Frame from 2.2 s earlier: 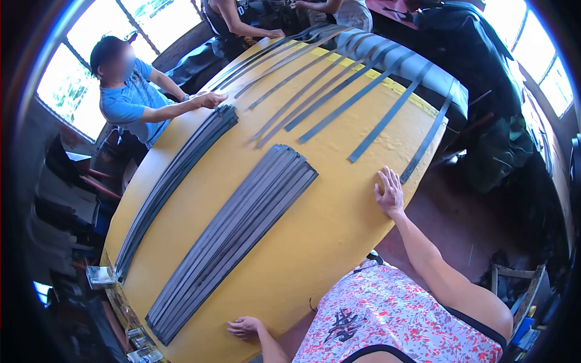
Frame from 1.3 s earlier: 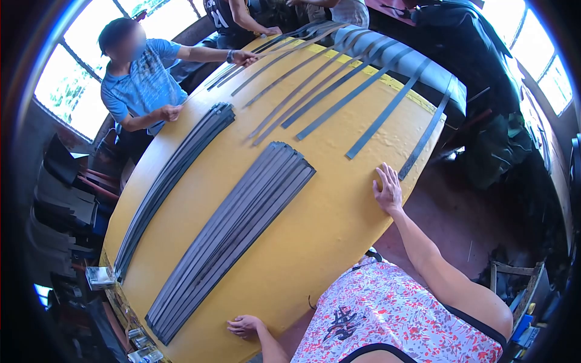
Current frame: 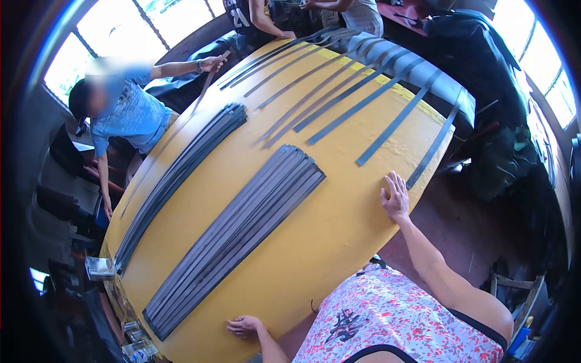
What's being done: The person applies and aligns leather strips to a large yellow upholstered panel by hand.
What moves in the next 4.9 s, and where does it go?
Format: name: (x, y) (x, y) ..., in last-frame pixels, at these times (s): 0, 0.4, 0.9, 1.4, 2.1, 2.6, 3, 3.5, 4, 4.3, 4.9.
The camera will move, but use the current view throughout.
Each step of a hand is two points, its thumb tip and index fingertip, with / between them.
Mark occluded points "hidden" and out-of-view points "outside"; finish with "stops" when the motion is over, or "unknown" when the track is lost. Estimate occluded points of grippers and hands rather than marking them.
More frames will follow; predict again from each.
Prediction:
left hand: (234, 320)/(227, 322) (234, 320)/(227, 322) (230, 321)/(224, 321) (358, 181)/(357, 177) (354, 197)/(352, 196) (292, 278)/(289, 274) (252, 318)/(250, 313) (228, 331)/(225, 325) (217, 336)/(213, 331) (219, 333)/(213, 329) (229, 318)/(220, 317)

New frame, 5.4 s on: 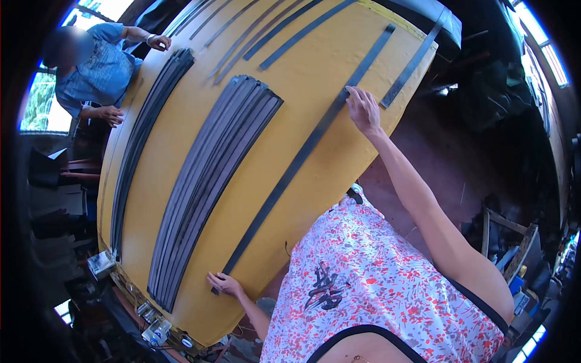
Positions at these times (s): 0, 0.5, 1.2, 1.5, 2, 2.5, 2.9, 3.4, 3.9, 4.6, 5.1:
right hand: (348, 101)/(349, 89) (354, 112)/(351, 94) (341, 123)/(339, 113) (342, 123)/(339, 114) (342, 122)/(338, 114) (346, 115)/(340, 109) (346, 119)/(339, 113) (353, 121)/(351, 112) (359, 118)/(359, 113) (388, 124)/(391, 122) (391, 124)/(400, 129)

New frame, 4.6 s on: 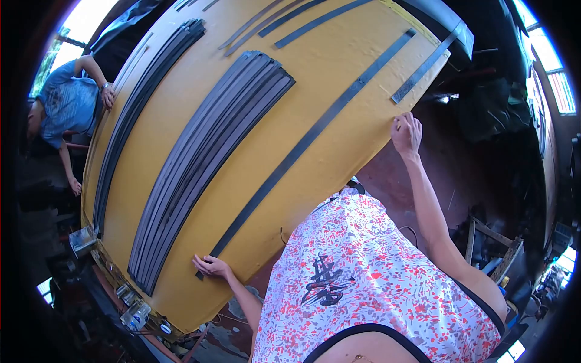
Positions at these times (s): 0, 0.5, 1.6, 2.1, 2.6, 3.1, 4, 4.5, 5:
dark leather strip: (304, 144) (304, 144) (311, 143) (322, 137) (310, 144) (342, 149) (333, 124) (263, 77) (382, 58)
right hand: (395, 120)/(398, 119) (397, 121)/(405, 127) (301, 153)/(296, 142) (321, 139)/(316, 129) (304, 139)/(299, 129) (204, 237)/(190, 225) unknown

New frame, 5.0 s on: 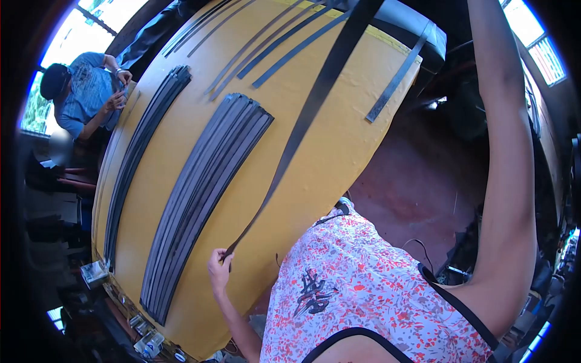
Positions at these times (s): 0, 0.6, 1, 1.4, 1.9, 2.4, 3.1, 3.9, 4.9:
dark leather strip: (325, 82) (367, 71) (371, 61) (372, 75) (323, 115) (302, 170) (299, 173) (250, 234) (240, 241)
left hand: (230, 256)/(227, 254) (250, 250)/(246, 246) (300, 217)/(290, 205) (283, 219)/(281, 219) (208, 271)/(210, 269) (196, 316)/(194, 316) (185, 323)/(183, 324) (163, 339)/(158, 339) (174, 358)/(165, 358)
right hand: outside outside outside outside outside (368, 58)/(367, 55) (358, 75)/(362, 65) (364, 75)/(366, 69) (387, 51)/(390, 47)

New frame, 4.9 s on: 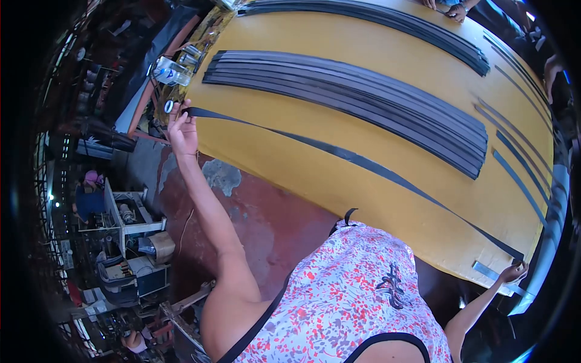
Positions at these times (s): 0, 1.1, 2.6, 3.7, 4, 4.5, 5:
dark leather strip: (365, 163) (451, 221) (414, 223) (426, 224) stops
gray-brown leather strip: (519, 144) (519, 144) (519, 144) (519, 144) (519, 144) (519, 144) (548, 177)
left hand: (184, 114)/(177, 102) (190, 113)/(188, 101) (208, 129)/(208, 129) (241, 109)/(240, 108) (387, 86)/(386, 84) (481, 110)/(482, 103) (514, 92)/(513, 93)
right hand: (522, 260)/(525, 262) (518, 262)/(521, 260) (505, 263)/(503, 258) (494, 244)/(500, 238) (468, 232)/(483, 221) (441, 239)/(458, 235) (444, 242)/(460, 238)

